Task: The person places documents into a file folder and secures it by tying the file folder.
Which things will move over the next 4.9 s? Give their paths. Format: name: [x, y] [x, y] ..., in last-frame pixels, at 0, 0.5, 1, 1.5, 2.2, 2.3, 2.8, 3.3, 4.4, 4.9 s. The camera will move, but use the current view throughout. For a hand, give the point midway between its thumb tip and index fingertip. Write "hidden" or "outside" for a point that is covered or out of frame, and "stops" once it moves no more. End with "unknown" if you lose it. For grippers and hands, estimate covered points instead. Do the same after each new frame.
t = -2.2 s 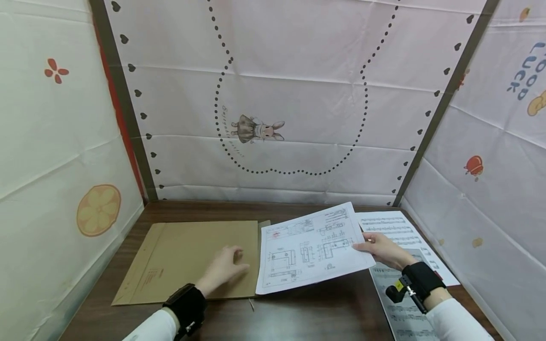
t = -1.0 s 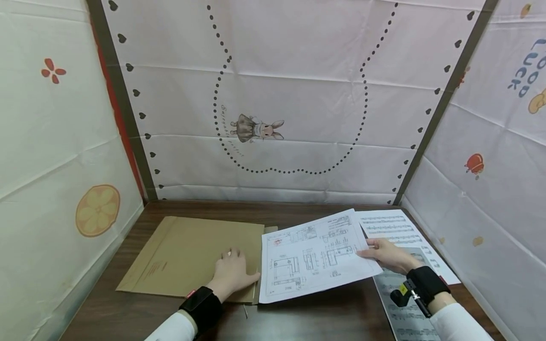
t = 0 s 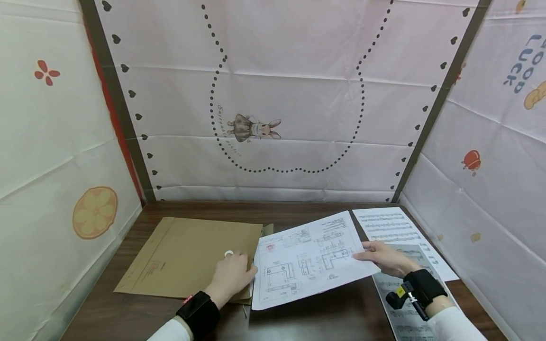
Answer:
white technical drawing sheet: [311, 260] [307, 253] [306, 253] [305, 254] [308, 252] [308, 252] [304, 262] [288, 261] [277, 254] [272, 254]
right hand: [338, 252] [333, 248] [332, 250] [332, 255] [337, 255] [337, 257] [330, 262] [316, 263] [280, 255] [270, 255]

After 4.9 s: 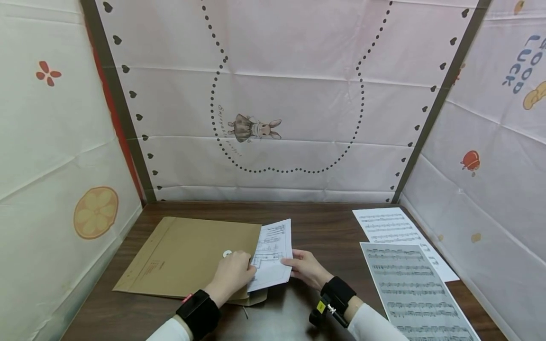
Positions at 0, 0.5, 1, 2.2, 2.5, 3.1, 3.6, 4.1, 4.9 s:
white technical drawing sheet: [272, 254] [269, 254] [267, 255] [263, 256] [263, 257] [262, 257] [261, 255] [259, 248] [260, 251]
right hand: [270, 255] [265, 255] [260, 255] [248, 258] [247, 259] [251, 258] [249, 258] [243, 256] [246, 261]

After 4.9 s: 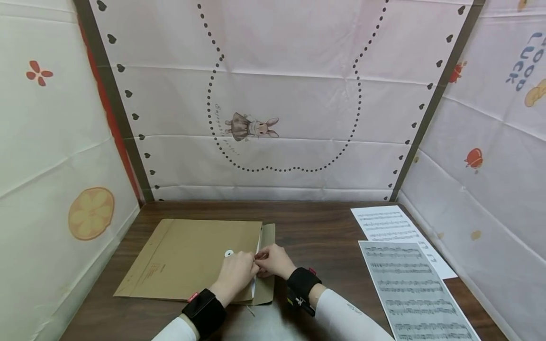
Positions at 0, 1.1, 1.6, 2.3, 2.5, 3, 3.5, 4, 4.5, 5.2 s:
left hand: [242, 266] [239, 263] [240, 264] [241, 267] [242, 268] [241, 279] [256, 308] [280, 319] [301, 311] [323, 307]
right hand: [244, 260] [245, 270] [242, 272] [248, 267] [252, 263] [270, 259] [299, 262] [333, 266] [361, 263] [379, 275]

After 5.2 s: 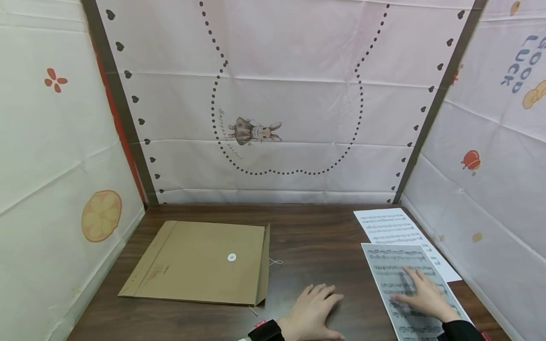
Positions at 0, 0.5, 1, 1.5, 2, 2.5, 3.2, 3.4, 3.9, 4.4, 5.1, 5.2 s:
gray sheet music page: [414, 291] [408, 290] [384, 289] [366, 288] [358, 290] [349, 289] [334, 287] stops
left hand: [331, 314] [330, 311] [333, 312] [332, 312] [331, 315] [321, 316] [303, 316] stops
right hand: [385, 279] [379, 287] [357, 286] [341, 288] [339, 288] [346, 281] [344, 278] [343, 278] [341, 280] [337, 282] [337, 274] [337, 273]

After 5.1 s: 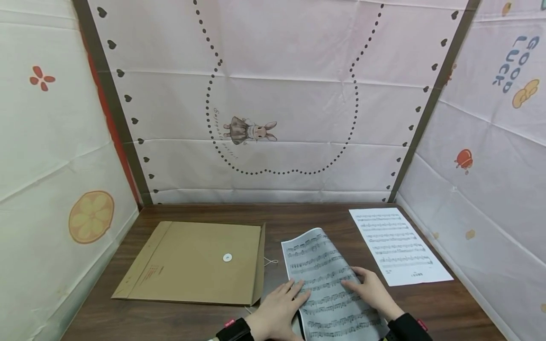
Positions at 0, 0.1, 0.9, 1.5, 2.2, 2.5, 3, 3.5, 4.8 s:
gray sheet music page: [328, 285] [329, 284] [331, 276] [328, 268] [320, 267] [312, 266] [303, 266] [309, 264] [292, 263]
left hand: [299, 313] [299, 312] [291, 294] [287, 281] [286, 288] [274, 287] [262, 282] [257, 274] [254, 266]
right hand: [332, 273] [332, 273] [333, 264] [334, 255] [331, 254] [331, 253] [323, 261] [328, 255] [313, 261]

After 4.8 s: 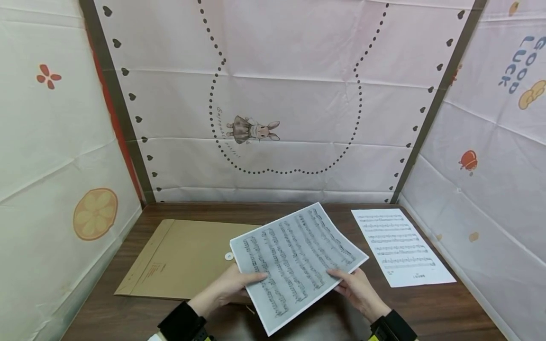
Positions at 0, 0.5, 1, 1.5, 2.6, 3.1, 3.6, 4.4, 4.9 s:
gray sheet music page: [294, 264] [285, 275] [281, 285] [291, 276] [316, 261] [316, 258] [314, 251] [316, 252] [314, 244]
left hand: [257, 267] [239, 275] [234, 280] [234, 275] [241, 263] [242, 268] stops
right hand: [316, 262] [323, 264] [319, 278] [324, 268] [345, 251] [344, 245] [339, 234] [341, 225] [338, 219]

